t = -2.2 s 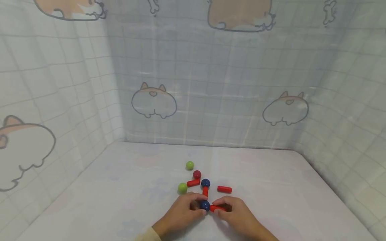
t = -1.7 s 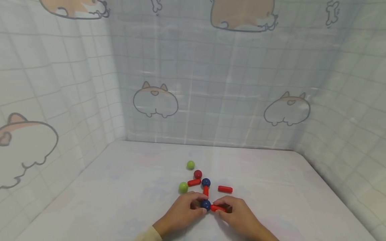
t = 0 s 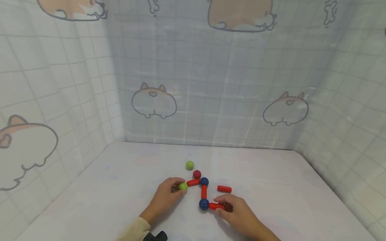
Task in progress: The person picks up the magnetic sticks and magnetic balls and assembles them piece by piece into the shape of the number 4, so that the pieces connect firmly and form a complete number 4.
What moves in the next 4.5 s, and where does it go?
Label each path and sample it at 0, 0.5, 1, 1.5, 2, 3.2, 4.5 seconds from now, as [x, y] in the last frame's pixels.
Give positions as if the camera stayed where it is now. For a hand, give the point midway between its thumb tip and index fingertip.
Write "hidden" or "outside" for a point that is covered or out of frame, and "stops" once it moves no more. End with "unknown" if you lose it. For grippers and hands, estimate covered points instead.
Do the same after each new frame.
green magnetic ball: [183, 187] [185, 186] [183, 186] [192, 186] [199, 184] [218, 192] [225, 201]
left hand: [179, 188] [182, 187] [180, 186] [188, 187] [196, 184] [215, 193] [222, 202]
right hand: [208, 209] [210, 210] [209, 210] [210, 209] [210, 208] [215, 206] [229, 205]

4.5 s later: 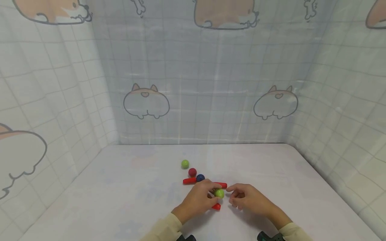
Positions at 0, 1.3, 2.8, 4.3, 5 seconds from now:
green magnetic ball: [220, 194] [221, 196] [222, 195] [226, 200] [226, 198]
left hand: [216, 196] [213, 191] [201, 200] stops

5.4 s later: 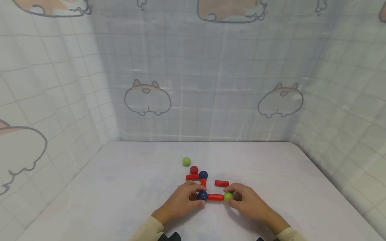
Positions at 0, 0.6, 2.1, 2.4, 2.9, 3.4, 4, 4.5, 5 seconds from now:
red magnetic stick: [192, 177] [193, 175] [190, 180] [186, 179] [189, 180] [192, 182] [202, 181] [212, 181] [216, 182]
left hand: [202, 199] [192, 181] [191, 180] [190, 178] [189, 175] [191, 174] [200, 176] [210, 179] [214, 180]

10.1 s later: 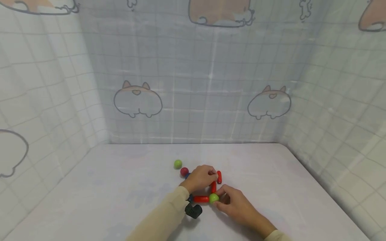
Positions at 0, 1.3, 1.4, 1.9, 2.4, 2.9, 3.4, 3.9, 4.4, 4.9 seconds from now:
dark red magnetic ball: [184, 172] [184, 172] [184, 172] [186, 171] [185, 172] [184, 172] [183, 170] [182, 168] [181, 164] [184, 162]
left hand: [213, 180] [176, 155] [175, 156] [178, 168] [180, 173] [179, 173] [177, 171] [177, 168] [176, 163] [180, 160]

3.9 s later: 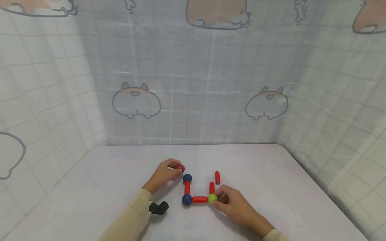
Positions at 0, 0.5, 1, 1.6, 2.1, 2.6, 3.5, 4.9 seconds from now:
dark red magnetic ball: [180, 168] [180, 164] [182, 162] [186, 161] [193, 160] [201, 163] [209, 166] [210, 174]
left hand: [175, 169] [175, 163] [178, 161] [182, 160] [189, 158] [196, 160] [205, 165] [208, 176]

